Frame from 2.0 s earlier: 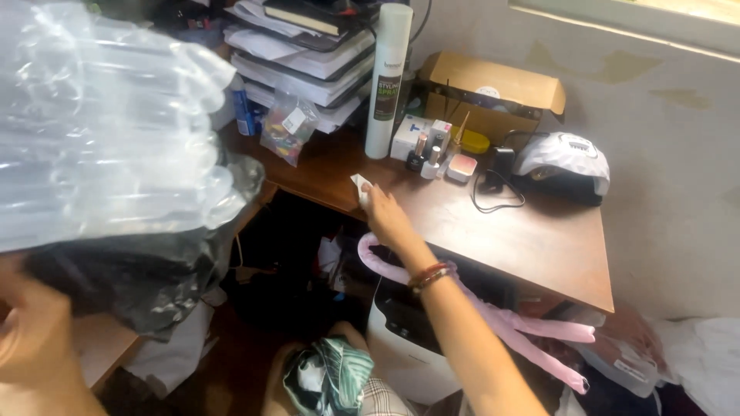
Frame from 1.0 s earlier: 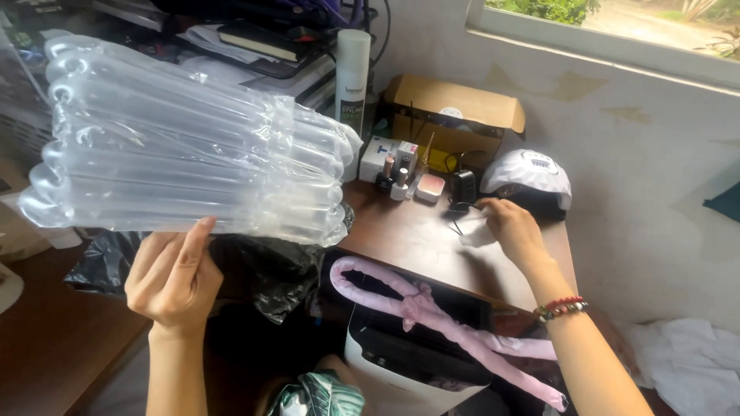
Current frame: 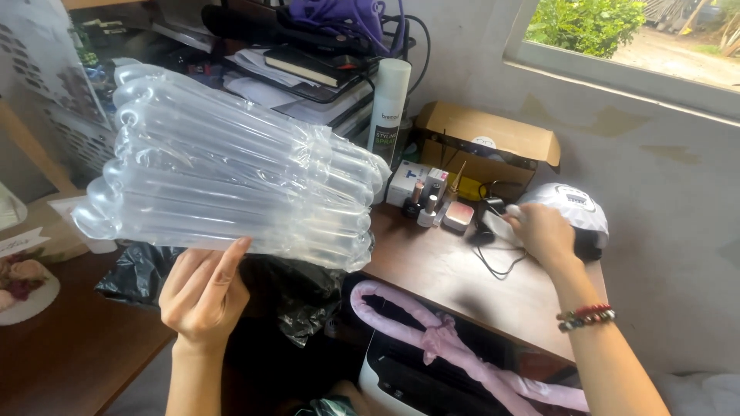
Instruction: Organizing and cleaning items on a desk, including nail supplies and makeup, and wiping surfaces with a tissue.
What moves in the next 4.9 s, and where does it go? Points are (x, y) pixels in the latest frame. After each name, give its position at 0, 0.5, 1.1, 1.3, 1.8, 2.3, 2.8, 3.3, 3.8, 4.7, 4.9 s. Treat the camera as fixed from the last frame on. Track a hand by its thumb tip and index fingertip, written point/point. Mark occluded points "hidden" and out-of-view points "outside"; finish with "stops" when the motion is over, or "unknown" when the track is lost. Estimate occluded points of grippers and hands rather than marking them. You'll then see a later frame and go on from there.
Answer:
clear air-column packaging: (231, 173) (246, 180) (252, 176) (245, 177) (238, 177) (241, 180) (231, 181) (243, 181) stops
black plastic mailer bag: (260, 289) (262, 284) (262, 278) (262, 286) (255, 291) (258, 289) (249, 290) (252, 289) (252, 288) (243, 297) (248, 294)
white tissue: (499, 224) (440, 214) (457, 219) (494, 239) (590, 254) (550, 252) (469, 214) (491, 167) (488, 185) (435, 219) (426, 226)
white nail curing lamp: (569, 217) (569, 217) (569, 217) (569, 217) (554, 216) (536, 214) (523, 218) stops
black power adapter with cord: (489, 213) (489, 213) (489, 213) (489, 213) (489, 213) (489, 213) (481, 202) (500, 164) hidden hidden hidden
right hand: (506, 220)/(516, 216) (441, 210)/(458, 207) (462, 204)/(475, 212) (515, 229)/(505, 226) (588, 239)/(588, 222) (560, 242)/(581, 230) (465, 198)/(483, 184) (497, 152)/(504, 154) (504, 164)/(521, 160) (442, 200)/(440, 197) (430, 206)/(427, 197)

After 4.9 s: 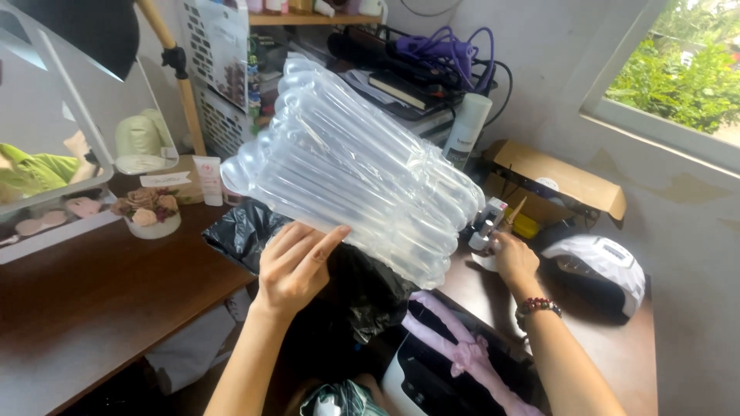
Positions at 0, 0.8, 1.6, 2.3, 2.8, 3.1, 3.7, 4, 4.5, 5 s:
clear air-column packaging: (353, 173) (338, 171) (232, 159) (84, 186) (26, 234) (34, 260) (24, 242) (36, 227) stops
black plastic mailer bag: (335, 272) (324, 267) (242, 253) (108, 298) (67, 335) (61, 346) (59, 353) (11, 355) stops
white tissue: (486, 260) (494, 229) (321, 303) (266, 288) (222, 280) (157, 283) (82, 304) (100, 304) (141, 269) (227, 257)
small thin white stick: hidden hidden hidden (236, 276) (193, 262) (120, 268) (46, 283) (62, 283) (95, 264) (142, 249)
left hand: (318, 238)/(343, 219) (304, 234)/(326, 213) (141, 252)/(152, 243) outside outside outside outside (4, 321)/outside (91, 298)/(90, 283) (139, 255)/(132, 251)
right hand: (493, 242)/(492, 232) (510, 209)/(509, 213) (306, 287)/(303, 288) (240, 268)/(236, 271) (198, 251)/(192, 256) (128, 254)/(123, 260) (53, 270)/(45, 278) (71, 268)/(67, 277) (123, 244)/(111, 253) (233, 228)/(222, 234)

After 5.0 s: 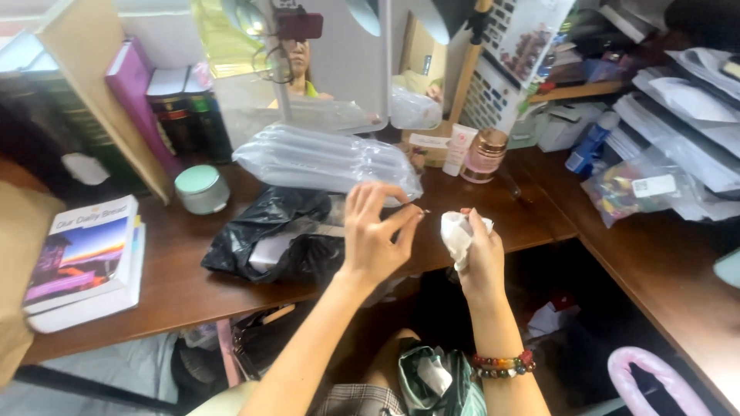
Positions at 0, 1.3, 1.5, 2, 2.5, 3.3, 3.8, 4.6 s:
black plastic mailer bag: (289, 237) (289, 237) (289, 237) (289, 237) (301, 247) (258, 226) (258, 226) (261, 235)
white tissue: (460, 236) (456, 256) (449, 259) (464, 252) (401, 198) (413, 211) (400, 224) (402, 216)
left hand: (419, 216)/(418, 211) (363, 132)/(360, 130) (370, 132)/(366, 130) (352, 127)/(347, 125) (356, 277)/(336, 228) (348, 215)/(346, 180) (370, 227)/(367, 188) (343, 243)/(333, 234)
right hand: (477, 211)/(462, 212) (472, 227)/(459, 232) (465, 231)/(454, 234) (482, 225)/(468, 228) (416, 168)/(414, 160) (427, 189)/(424, 188) (409, 221)/(413, 212) (389, 175)/(382, 188)

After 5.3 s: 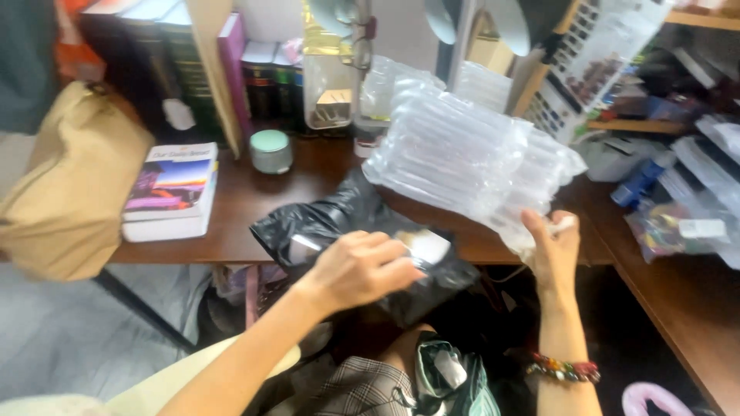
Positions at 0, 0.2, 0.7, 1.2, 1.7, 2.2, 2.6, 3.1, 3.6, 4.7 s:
clear air-column packaging: (472, 162) (436, 180) (417, 201) outside outside outside outside outside stops
black plastic mailer bag: (358, 248) (312, 288) (112, 309) (196, 390) outside outside outside outside outside outside
white tissue: (555, 231) (522, 239) (493, 252) (446, 282) (389, 319) (319, 363) (290, 398) (330, 307) (314, 296) (338, 291)
left hand: (417, 278)/(396, 274) (434, 296)/(417, 288) (234, 248)/(207, 258) (331, 287)/(310, 286) (282, 382)/(267, 384) (203, 324)/(197, 329) (233, 355)/(240, 351) (257, 353)/(269, 354) (270, 330)/(271, 321) (334, 251)/(339, 246)
right hand: (530, 217)/(548, 218) (492, 238)/(513, 228) (469, 248)/(490, 246) (331, 401)/(320, 330) outside/(261, 392) outside/(310, 360) outside/(281, 400) (347, 254)/(334, 279) (307, 272)/(296, 266) (355, 265)/(353, 262)

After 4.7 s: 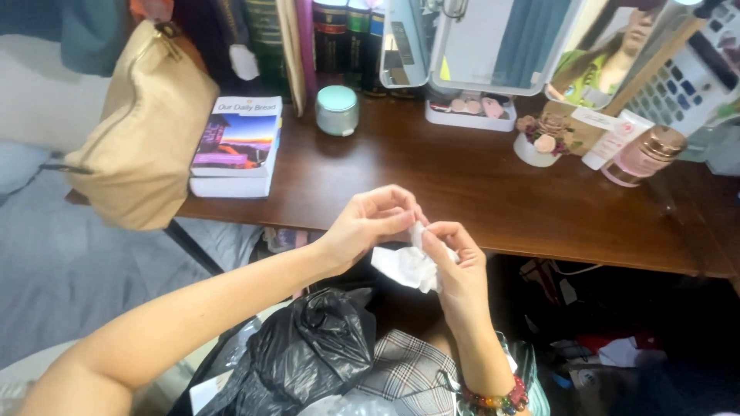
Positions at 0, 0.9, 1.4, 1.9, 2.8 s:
white tissue: (409, 262) (202, 400) (219, 379) hidden hidden
left hand: (411, 220)/(415, 215) (371, 198)/(376, 188) (396, 216)/(400, 205) (389, 228)/(396, 217) (240, 144)/(240, 145)
right hand: (428, 236)/(425, 234) (226, 404)/(227, 377) (221, 372)/(237, 365) (363, 293)/(359, 284) (415, 274)/(413, 273)

